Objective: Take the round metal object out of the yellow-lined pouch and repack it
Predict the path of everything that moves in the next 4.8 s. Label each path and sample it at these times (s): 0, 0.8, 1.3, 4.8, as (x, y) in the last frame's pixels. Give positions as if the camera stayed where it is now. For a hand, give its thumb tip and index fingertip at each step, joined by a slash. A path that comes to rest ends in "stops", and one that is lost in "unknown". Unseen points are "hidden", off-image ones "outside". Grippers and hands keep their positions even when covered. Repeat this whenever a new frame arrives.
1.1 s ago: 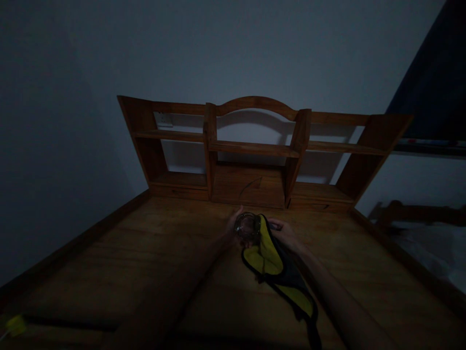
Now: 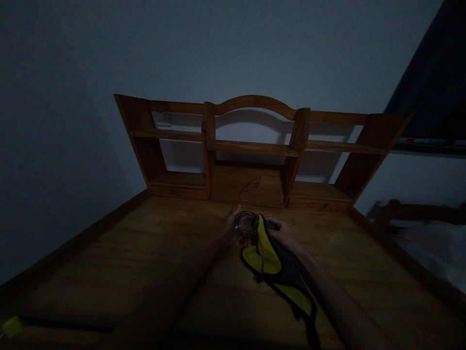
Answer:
left hand: (241, 207)/(255, 226) (243, 207)/(259, 224) (244, 208)/(260, 224) (251, 208)/(258, 219)
right hand: (262, 230)/(260, 222) (262, 228)/(260, 221) (262, 228)/(260, 220) (259, 237)/(256, 232)

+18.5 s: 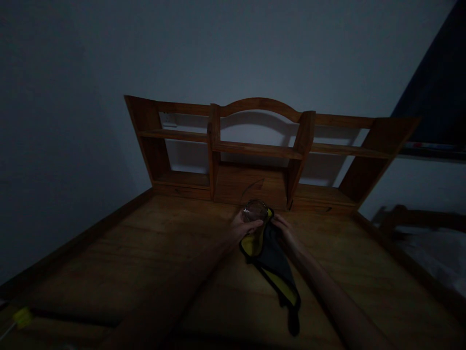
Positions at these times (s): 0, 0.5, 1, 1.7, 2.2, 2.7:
small round shiny glass-like container: (255, 213) (259, 220) (257, 223) stops
left hand: (262, 223)/(259, 211) (265, 232)/(264, 218) (264, 237)/(265, 220) stops

